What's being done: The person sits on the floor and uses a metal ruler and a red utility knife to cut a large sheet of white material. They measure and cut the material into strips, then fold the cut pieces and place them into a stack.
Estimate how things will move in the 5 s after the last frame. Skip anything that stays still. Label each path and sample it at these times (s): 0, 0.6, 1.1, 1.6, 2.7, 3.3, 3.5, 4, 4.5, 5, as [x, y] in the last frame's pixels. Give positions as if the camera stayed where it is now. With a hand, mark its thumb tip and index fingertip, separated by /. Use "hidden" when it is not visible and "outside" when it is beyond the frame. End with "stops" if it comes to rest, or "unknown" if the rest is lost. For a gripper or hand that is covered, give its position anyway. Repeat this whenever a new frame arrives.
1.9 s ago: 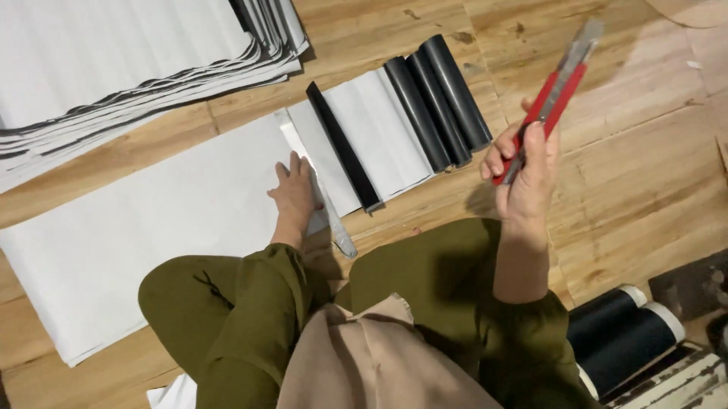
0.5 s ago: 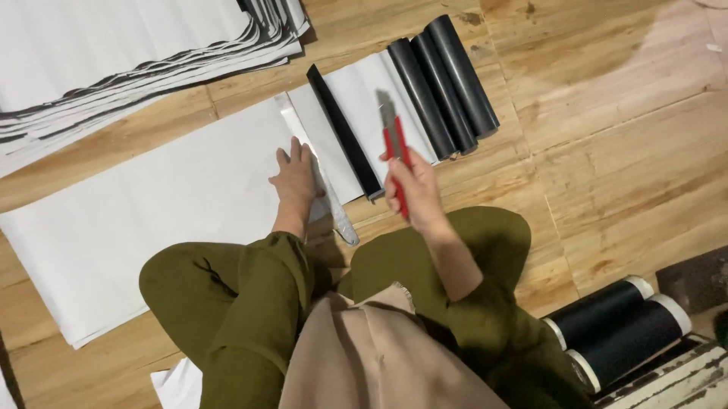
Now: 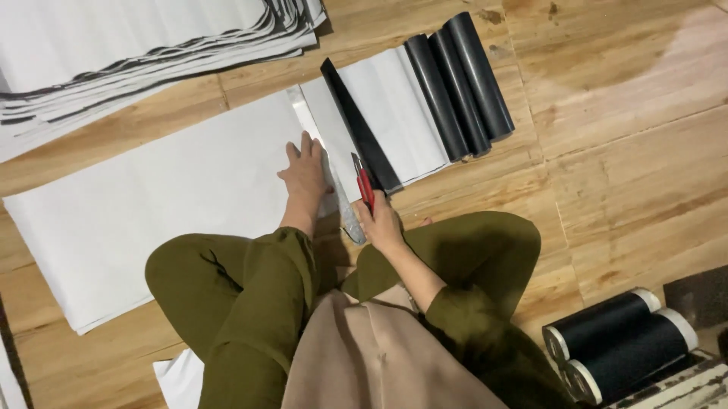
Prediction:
red utility knife: [365, 189] [364, 193] [369, 203] stops
right hand: [361, 203]/[367, 201] [365, 212]/[374, 204] [506, 144]/[568, 105] [532, 158]/[600, 131] [517, 163]/[581, 134] [571, 163]/[655, 139] [568, 170]/[648, 151] [532, 176]/[590, 162] [523, 181]/[572, 171] [524, 180]/[573, 171]

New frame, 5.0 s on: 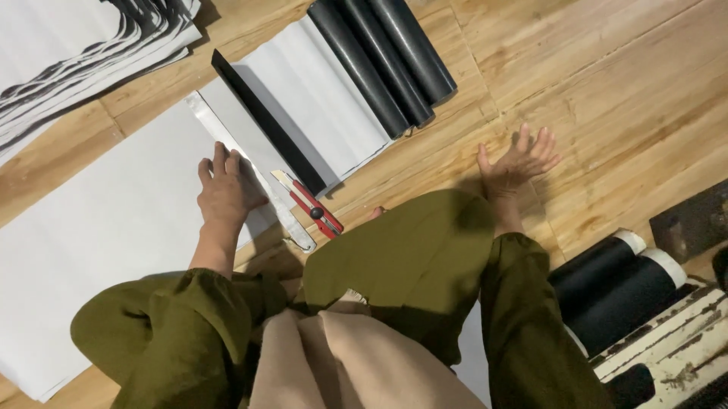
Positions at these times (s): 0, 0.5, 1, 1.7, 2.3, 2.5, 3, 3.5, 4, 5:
red utility knife: [309, 204] [309, 204] [309, 204] [309, 204] [300, 201] [307, 196] [269, 194] [244, 175] [246, 173] [309, 241]
left hand: [264, 204]/[233, 156] [267, 203]/[231, 152] [267, 202]/[231, 152] [259, 206]/[230, 160] [256, 209]/[228, 158] [259, 209]/[229, 159] [242, 211]/[219, 152] [236, 204]/[222, 149] [234, 202]/[220, 147] [264, 202]/[214, 142]
right hand: [477, 144]/[527, 124] [554, 127]/[659, 117] [552, 131]/[656, 115] [281, 252]/[379, 224] [309, 225]/[307, 200] [321, 219]/[321, 198] [277, 225]/[277, 196] [248, 197]/[229, 162] [259, 199]/[238, 166] [340, 273]/[303, 238]

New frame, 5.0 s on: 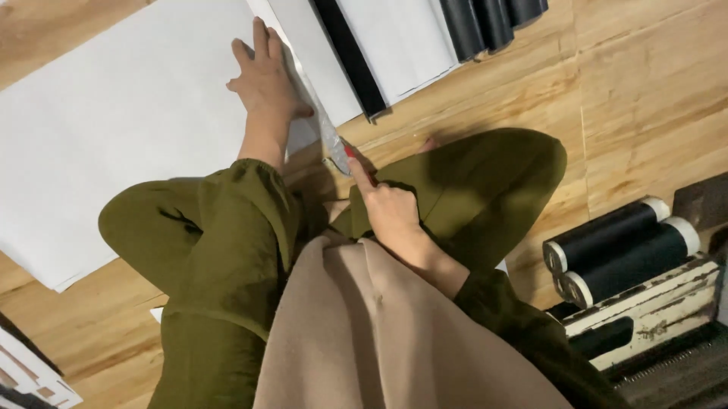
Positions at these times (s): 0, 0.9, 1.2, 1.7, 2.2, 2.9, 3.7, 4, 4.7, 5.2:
red utility knife: [356, 166] [315, 91] [314, 86] [309, 76] [341, 149] [317, 89] [314, 92] [352, 170] [307, 76] [307, 72]
left hand: [315, 115]/[268, 29] [305, 121]/[266, 34] [300, 119]/[266, 33] [298, 117]/[266, 33] [279, 114]/[271, 42] [280, 116]/[268, 43] [277, 113]/[267, 43] [286, 121]/[267, 40] [274, 118]/[265, 46] [274, 118]/[265, 45]
right hand: [386, 204]/[355, 161] [338, 121]/[313, 75] [336, 118]/[312, 75] [335, 109]/[308, 63] [361, 173]/[338, 134] [341, 127]/[315, 79] [336, 125]/[312, 84] [374, 202]/[351, 164] [325, 107]/[302, 56] [323, 106]/[302, 54]

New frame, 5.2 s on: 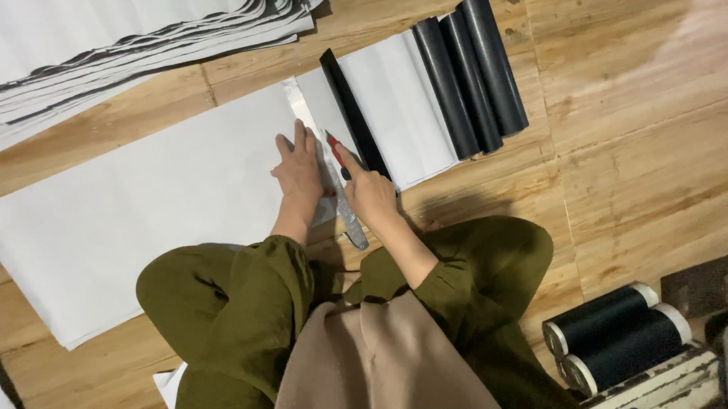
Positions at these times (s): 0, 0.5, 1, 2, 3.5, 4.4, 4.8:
red utility knife: [341, 159] [339, 159] [341, 165] [343, 166] [332, 161] [346, 191] [362, 219]
left hand: [306, 192]/[306, 135] [308, 191]/[305, 136] [309, 188]/[307, 135] [327, 194]/[306, 128] [307, 190]/[305, 136] [308, 189]/[305, 134] [323, 200]/[306, 135]
right hand: [353, 186]/[339, 146] [352, 186]/[339, 147] [357, 194]/[339, 158] [358, 192]/[343, 156] [347, 192]/[332, 155] [358, 222]/[342, 183] [374, 250]/[361, 212]

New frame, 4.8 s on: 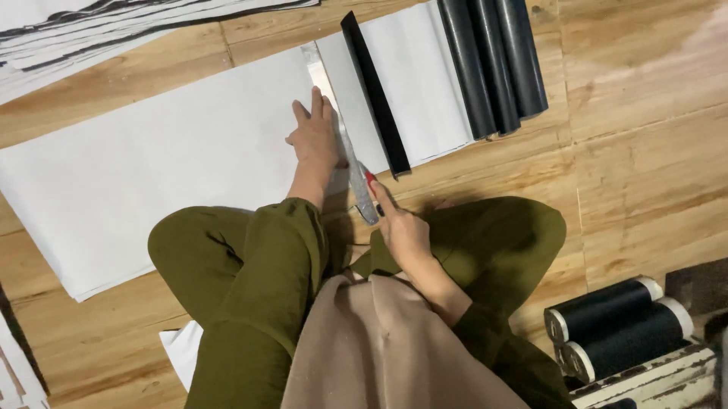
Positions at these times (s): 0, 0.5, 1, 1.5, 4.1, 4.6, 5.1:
red utility knife: [375, 191] [471, 125] [465, 138] stops
long white sheet: [176, 166] [176, 166] [176, 166] [188, 166] [62, 107] outside outside
left hand: [336, 171]/[324, 102] [318, 159]/[290, 114] [114, 232]/[39, 257] [106, 250]/[37, 266] unknown
right hand: [386, 222]/[376, 183] [464, 165]/[482, 127] [348, 206]/[377, 193] [358, 204]/[375, 199] [309, 195]/[315, 184] outside outside

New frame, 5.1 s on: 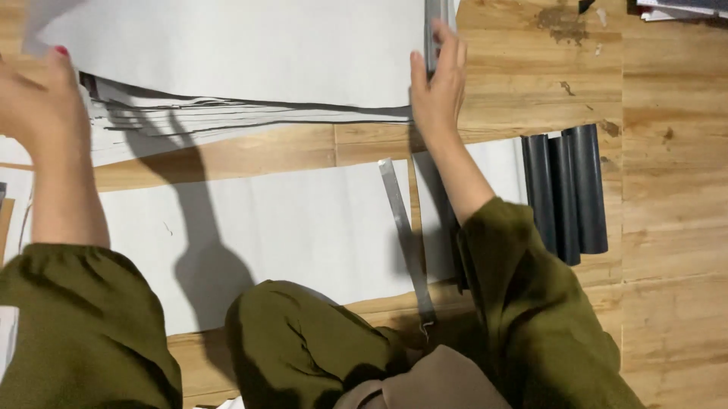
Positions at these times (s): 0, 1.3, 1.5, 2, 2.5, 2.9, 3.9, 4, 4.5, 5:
metal ruler: [407, 241] [407, 241] [407, 241] [397, 239] [390, 244] [391, 252] [386, 248] [383, 246] [378, 255] [404, 237]
long white sheet: [239, 40] [265, 126] stops
long white sheet: [222, 241] [222, 241] [222, 241] [257, 241] [236, 242] [245, 248] [245, 238] [245, 238] [244, 239] [236, 218]
left hand: [53, 45]/[14, 58] [183, 295]/[121, 287] [130, 323]/[69, 330] [123, 309]/[125, 319] [68, 337]/[80, 329] [122, 383]/[94, 386] [135, 283]/[111, 281] [103, 288]/[55, 291] [102, 284]/[81, 287] outside/[8, 253]
right hand: [419, 54]/[435, 23] [408, 309]/[420, 288] [403, 306]/[421, 282] [403, 290]/[405, 288] [394, 291]/[414, 269] [401, 302]/[410, 282] [389, 296]/[411, 274] [383, 293]/[409, 270] [380, 283]/[398, 263] [425, 285]/[429, 280]

